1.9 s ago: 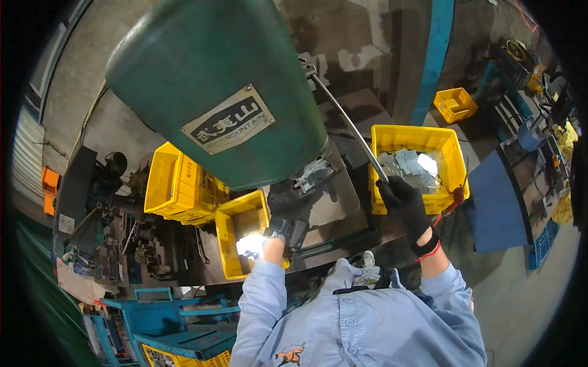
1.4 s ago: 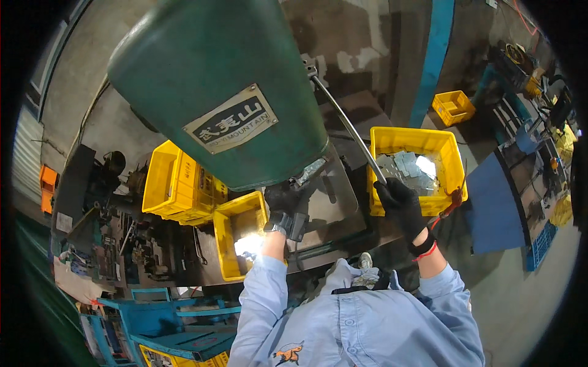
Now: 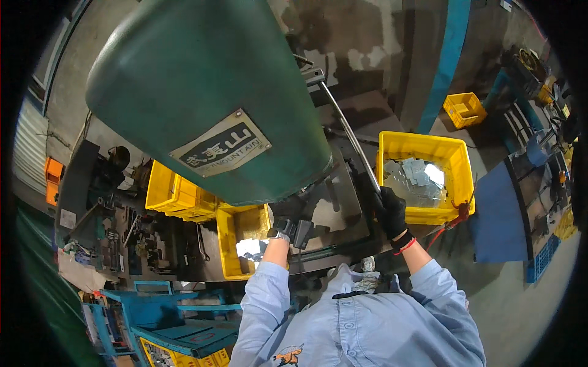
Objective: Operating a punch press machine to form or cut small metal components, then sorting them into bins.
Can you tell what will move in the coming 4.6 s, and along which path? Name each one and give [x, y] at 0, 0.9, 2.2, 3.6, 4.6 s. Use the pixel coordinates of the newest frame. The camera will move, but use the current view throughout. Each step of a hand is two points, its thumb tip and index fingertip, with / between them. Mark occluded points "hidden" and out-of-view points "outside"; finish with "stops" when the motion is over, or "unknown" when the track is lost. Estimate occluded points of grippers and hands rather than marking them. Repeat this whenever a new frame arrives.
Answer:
steel lever with black ball knob: [354, 139] [354, 139] [368, 143] [360, 140] [356, 140]
small shiny metal plate: [317, 178] [315, 177] [319, 175] [313, 188] [308, 191]
right hand: [372, 199]/[373, 196] [377, 199]/[375, 198] [389, 208]/[390, 203] [378, 199]/[378, 196] [373, 196]/[374, 191]

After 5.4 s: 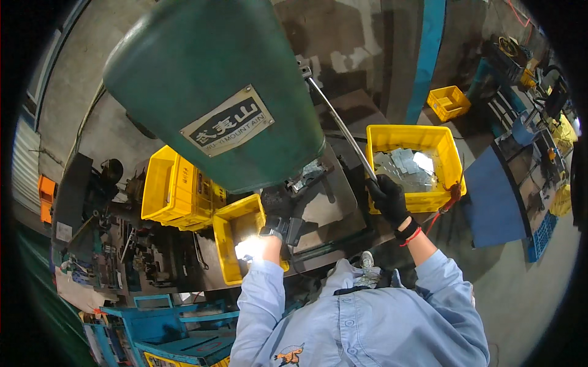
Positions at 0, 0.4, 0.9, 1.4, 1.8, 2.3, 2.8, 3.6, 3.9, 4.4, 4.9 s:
dark steel jig: [306, 178] [311, 176] [303, 179] [296, 186] [298, 189] [298, 190] [300, 190] [297, 189] stops
small shiny metal plate: [309, 172] [314, 170] [305, 173] [294, 185] [295, 188] [294, 190] [295, 191] [293, 189] stops
left hand: [299, 192]/[286, 180] [306, 190]/[290, 176] [300, 191]/[283, 183] [296, 197]/[278, 189] [297, 200]/[278, 185] [295, 204]/[280, 187] [297, 205]/[285, 191] [297, 199]/[277, 187] [299, 198]/[280, 186] [293, 198]/[277, 188] [292, 199]/[280, 189]
right hand: [370, 187]/[367, 184] [374, 186]/[374, 187] [376, 190]/[376, 190] [377, 191]/[378, 189] [377, 190]/[380, 190] [370, 190]/[369, 185] [368, 188]/[369, 184] [368, 186]/[367, 182] [373, 188]/[369, 185] [371, 185]/[371, 187] [378, 192]/[377, 187]

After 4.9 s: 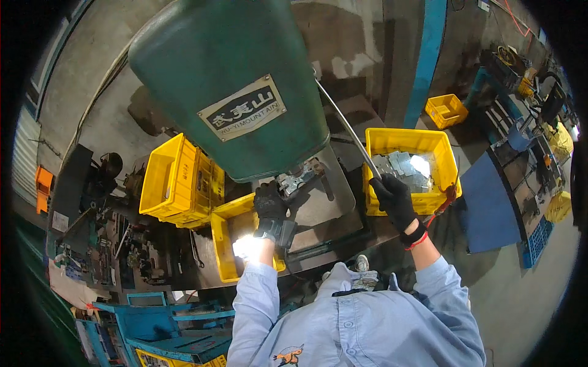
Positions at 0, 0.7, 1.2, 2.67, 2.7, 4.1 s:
dark steel jig: [296, 183] [280, 189] [284, 183] [321, 154] [321, 155] [307, 186]
left hand: [291, 197]/[279, 186] [292, 201]/[271, 196] [290, 199]/[270, 192] [296, 199]/[278, 190] [297, 198]/[278, 190] [291, 198]/[267, 192]
right hand: [374, 189]/[374, 185] [379, 186]/[379, 187] [374, 186]/[375, 186] [365, 182]/[365, 179] [365, 183]/[365, 180] [376, 185]/[375, 184]

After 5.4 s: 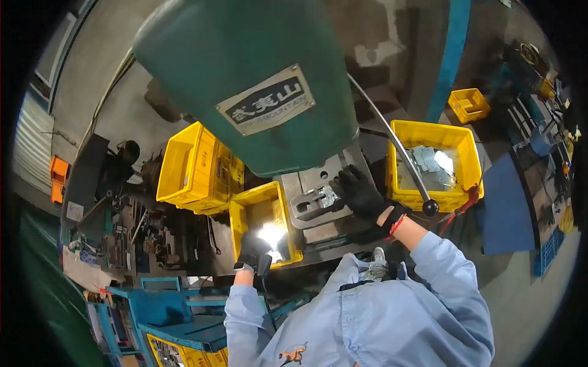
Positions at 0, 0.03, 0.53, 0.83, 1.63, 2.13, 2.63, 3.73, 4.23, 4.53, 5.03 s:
steel lever with black ball knob: [393, 136] [393, 136] [393, 136] [393, 136] [393, 136] [388, 135] [376, 128] [370, 124] [375, 127] [370, 128] [363, 122]
dark steel jig: [319, 201] [319, 201] [319, 201] [319, 201] [331, 192] [317, 184] [311, 186] [315, 182] [313, 182] [311, 183] [313, 178]
small shiny metal plate: hidden hidden [269, 225] [327, 203] [330, 191] [318, 184] [312, 183] stops
left hand: [271, 240]/[265, 232] [271, 242]/[267, 236] [269, 233]/[263, 225] [319, 214]/[316, 198] [331, 206]/[310, 189] [323, 202]/[306, 190] [315, 202]/[297, 192] [311, 201]/[291, 184] [311, 200]/[293, 184] [310, 203]/[290, 184] [318, 205]/[308, 193]
right hand: [343, 200]/[330, 186] [344, 199]/[332, 187] [408, 182]/[404, 167] [372, 209]/[368, 190] [350, 192]/[342, 179] [416, 183]/[411, 158] [397, 190]/[395, 177] [392, 187]/[395, 182] [396, 188]/[395, 184] [391, 183]/[391, 181] [385, 178]/[384, 176]

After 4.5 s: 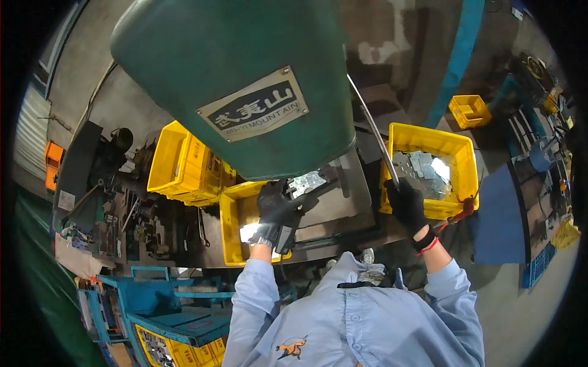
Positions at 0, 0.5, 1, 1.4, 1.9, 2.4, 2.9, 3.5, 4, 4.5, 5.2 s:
steel lever with black ball knob: [375, 130] [367, 124] [368, 126] [367, 125] [372, 127] [377, 128] [378, 127] [376, 127] [375, 126] [375, 125] [356, 128]
dark steel jig: [308, 186] [305, 186] [308, 186] [308, 185] [307, 186] [310, 184] [307, 185] [317, 175] [320, 174] [321, 174] [315, 175]
small shiny metal plate: [307, 183] [305, 182] [308, 183] [307, 181] [307, 182] [309, 181] [307, 181] [318, 172] [321, 171] [322, 171] [315, 172]
left hand: [305, 202]/[287, 180] [313, 205]/[304, 192] [317, 201]/[295, 183] [315, 204]/[292, 185] [308, 202]/[286, 186] [305, 202]/[289, 184] [314, 203]/[288, 187] [316, 192]/[299, 179] [322, 193]/[302, 178] [328, 192]/[298, 178] [308, 188]/[291, 177]
right hand: [390, 189]/[390, 188] [385, 184]/[384, 182] [385, 186]/[385, 181] [386, 182]/[384, 181] [392, 188]/[388, 183] [394, 189]/[395, 190] [398, 194]/[398, 194] [394, 195]/[395, 191] [393, 194]/[394, 190] [394, 194]/[394, 189] [375, 187]/[378, 184]

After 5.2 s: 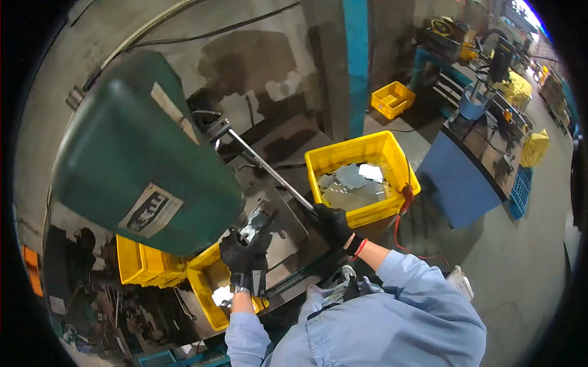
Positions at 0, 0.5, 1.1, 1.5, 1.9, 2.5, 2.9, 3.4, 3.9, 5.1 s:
steel lever with black ball knob: [274, 173] [274, 172] [278, 168] [282, 168] [283, 168] [285, 170] [285, 170] [288, 170] [282, 167] [281, 170]
dark steel jig: [255, 226] [255, 228] [257, 223] [258, 222] [258, 223] [256, 225] [264, 219] stops
small shiny metal plate: [254, 223] [256, 224] [255, 221] [256, 220] [258, 220] [256, 222] [264, 216] stops
left hand: [254, 239]/[236, 234] [259, 238]/[237, 231] [256, 239]/[238, 231] [259, 240]/[239, 229] [270, 239]/[239, 231] [260, 235]/[241, 231] [265, 231]/[245, 226] stops
right hand: [308, 218]/[310, 214] [309, 216]/[311, 212] [314, 215]/[314, 210] [318, 218]/[316, 213] [318, 216]/[319, 215] [322, 221]/[323, 218] [321, 219]/[323, 217] [320, 216]/[320, 215] [317, 215]/[317, 213] [315, 217]/[314, 212]

